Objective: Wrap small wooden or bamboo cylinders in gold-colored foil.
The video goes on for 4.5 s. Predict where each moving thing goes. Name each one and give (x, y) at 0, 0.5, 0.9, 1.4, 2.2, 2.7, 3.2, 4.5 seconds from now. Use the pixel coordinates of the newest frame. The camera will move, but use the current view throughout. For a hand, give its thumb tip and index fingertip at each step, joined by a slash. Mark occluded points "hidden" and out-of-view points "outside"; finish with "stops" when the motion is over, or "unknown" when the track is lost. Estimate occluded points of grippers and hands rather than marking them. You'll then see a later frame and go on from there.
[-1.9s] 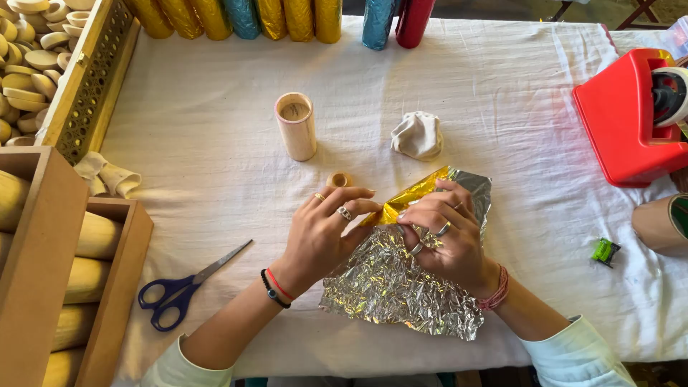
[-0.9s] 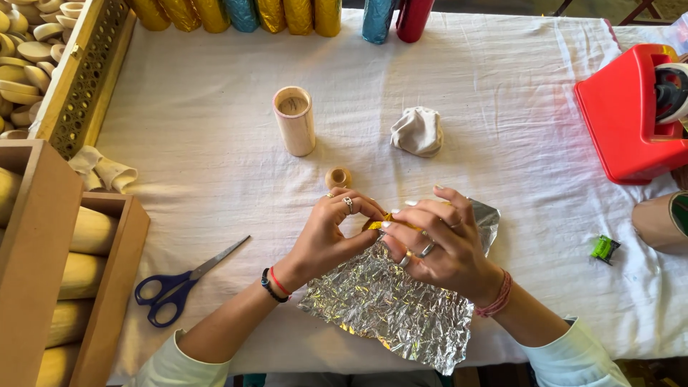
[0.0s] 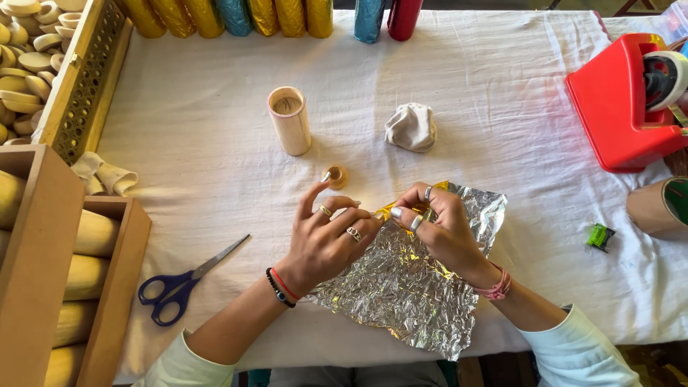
gold and silver foil sheet: (406, 273) (421, 252) (423, 252) (421, 251) (407, 253) (398, 204) (406, 199) (381, 261)
small pointed gold foil scrap: hidden (562, 178) (660, 245) (644, 239) (616, 229) stops
left hand: (372, 221)/(365, 231) (370, 212)/(365, 216) (375, 207)/(369, 207) (369, 205)/(364, 205) (356, 203)/(351, 177) (343, 184)/(342, 184) (333, 183)/(342, 184) (413, 321)/(408, 229)
right hand: (398, 213)/(399, 215) (596, 160)/(594, 162) outside (590, 203)/(595, 208) (421, 178)/(419, 171) (455, 151)/(455, 159) (465, 150)/(464, 161) (422, 140)/(428, 122)

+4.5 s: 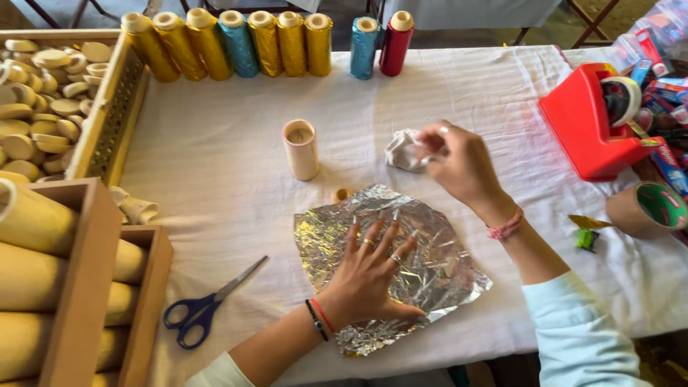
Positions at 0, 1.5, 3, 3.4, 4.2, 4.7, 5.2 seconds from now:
gold and silver foil sheet: (387, 267) (378, 214) (387, 213) (384, 222) stops
hollow wooden cylinder: (302, 151) (403, 208) (387, 240) (387, 244) (379, 242) stops
blue-handled scissors: (213, 300) (213, 300) (213, 300) (213, 300) (401, 216) (519, 192) (495, 198)
left hand: (421, 320)/(410, 234) (413, 236)/(389, 186) (390, 274)/(379, 230) (267, 271)/(252, 245) (408, 217)/(393, 195) (423, 168)/(421, 153) (433, 158)/(434, 153)
right hand: (416, 153)/(421, 137) (410, 232)/(412, 185) (406, 272)/(410, 230) (412, 292)/(417, 262) (432, 230)/(444, 213) (536, 214)/(539, 202) (512, 233)/(516, 199)

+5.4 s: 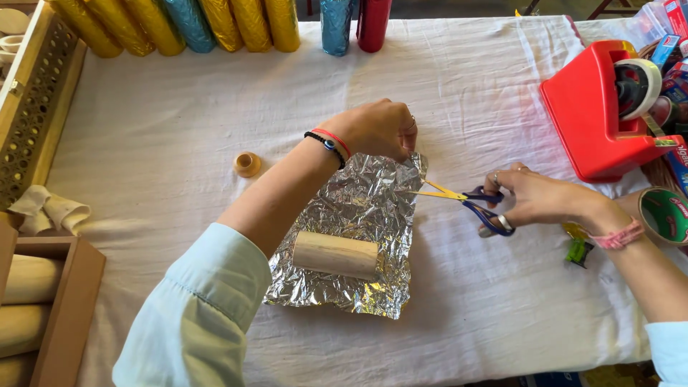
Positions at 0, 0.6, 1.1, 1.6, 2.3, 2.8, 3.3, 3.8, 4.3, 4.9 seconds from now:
gold and silver foil sheet: (349, 228) (351, 228) (350, 229) (350, 227) (350, 229) (343, 228) (339, 229) (339, 230) (336, 231) (333, 237)
blue-handled scissors: (466, 198) (443, 186) (445, 188) (450, 188) (410, 184) (414, 186) (395, 182) (381, 180) (382, 183) (368, 182)
gold and silver foil strip: hidden hidden hidden hidden hidden hidden (411, 165) (408, 167) (399, 165) (378, 162)
left hand: (404, 159)/(406, 154) (402, 159)/(404, 151) (405, 161)/(405, 152) (403, 159)/(403, 153) (405, 156)/(409, 151) (369, 164)/(376, 145) (377, 166)/(381, 155) (376, 167)/(378, 156) (357, 171)/(360, 147) (349, 169)/(354, 151)
right hand: (482, 238)/(487, 204) (459, 218)/(482, 199) (471, 213)/(486, 199) (472, 222)/(481, 206) (438, 208)/(445, 190) (441, 206)/(451, 195) (424, 203)/(445, 188) (416, 199)/(408, 177) (416, 198)/(420, 182) (393, 203)/(400, 188)

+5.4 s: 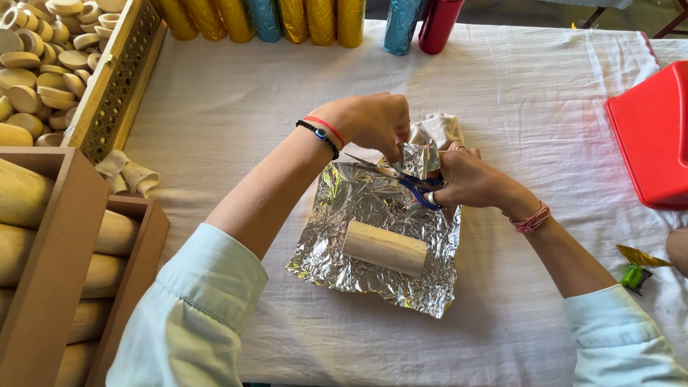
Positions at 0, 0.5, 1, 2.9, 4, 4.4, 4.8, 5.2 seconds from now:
gold and silver foil sheet: (381, 230) (380, 230) (391, 240) (391, 240) (391, 240) (391, 240) (391, 240) (393, 229)
hollow wooden cylinder: (385, 248) (385, 248) (385, 248) (385, 248) (385, 248) (385, 248) (395, 253) (403, 244)
blue-handled scissors: (400, 177) (399, 176) (409, 176) (238, 275) hidden (215, 266) stops
gold and silver foil strip: (418, 159) (418, 159) (416, 149) outside hidden hidden hidden hidden
left hand: (391, 163)/(399, 147) (396, 166)/(401, 148) (400, 151)/(405, 137) outside unknown
right hand: (425, 199)/(434, 187) (418, 199)/(437, 191) (426, 196)/(435, 187) (266, 294)/(274, 276) outside outside (425, 291)/(429, 247) (404, 271)/(391, 221)

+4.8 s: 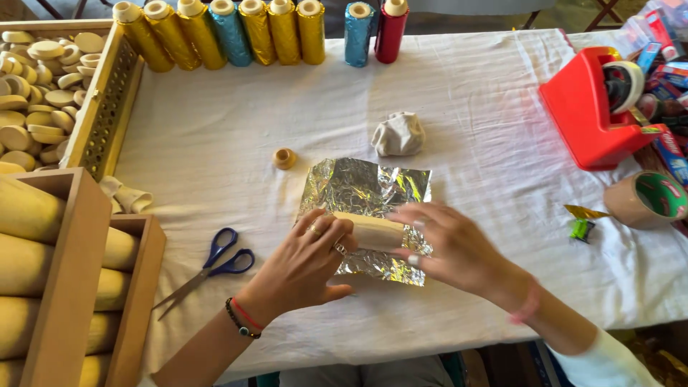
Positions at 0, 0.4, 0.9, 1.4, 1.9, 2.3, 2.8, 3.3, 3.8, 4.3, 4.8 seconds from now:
gold and silver foil sheet: (363, 217) (363, 210) (357, 210) (356, 229) (381, 241) (383, 234) (386, 232) (386, 236) (385, 226) (385, 227) (375, 226)
hollow wooden cylinder: (368, 232) (375, 226) (388, 250) (398, 254) (375, 188) (375, 181) (377, 184) (379, 190) (381, 182) stops
left hand: (352, 294)/(345, 241) (327, 266)/(331, 259) (275, 213)/(281, 195) (340, 251)/(326, 206) (348, 263)/(349, 204) (355, 197)/(337, 161) (363, 192)/(355, 166) (360, 209)/(355, 175) (357, 199)/(360, 165) (355, 203)/(357, 145) (352, 197)/(356, 158)
right hand: (395, 257)/(393, 218) (378, 247)/(361, 205) (391, 271)/(384, 225) (397, 275)/(380, 239) (382, 212)/(362, 174) (389, 200)/(365, 162) (400, 155)/(385, 148) (386, 198)/(385, 172) (386, 192)/(383, 167) (391, 176)/(384, 164) (388, 192)/(379, 163)

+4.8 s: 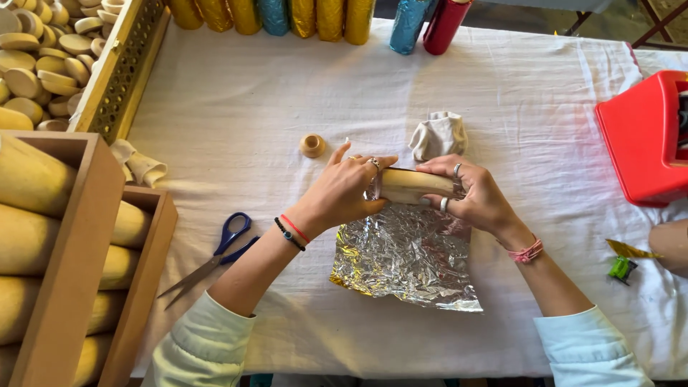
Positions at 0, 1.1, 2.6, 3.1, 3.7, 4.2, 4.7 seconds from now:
gold and silver foil sheet: (406, 241) (397, 239) (392, 249) (390, 242) (381, 239) (381, 246) (381, 252)
hollow wooden cylinder: (416, 187) (413, 187) (405, 201) (412, 203) (396, 202) (393, 217) (388, 228)
left hand: (383, 203)/(393, 161) (422, 348)/(444, 268) (390, 211)/(401, 184) (390, 217)/(400, 193) (407, 346)/(413, 265) (417, 362)/(431, 284) (402, 345)/(402, 315)
right hand: (424, 203)/(418, 170) (416, 203)/(419, 174) (412, 223)/(413, 200) (417, 200)/(411, 179) (401, 218)/(407, 192) (398, 237)/(408, 210) (396, 248)/(403, 228)

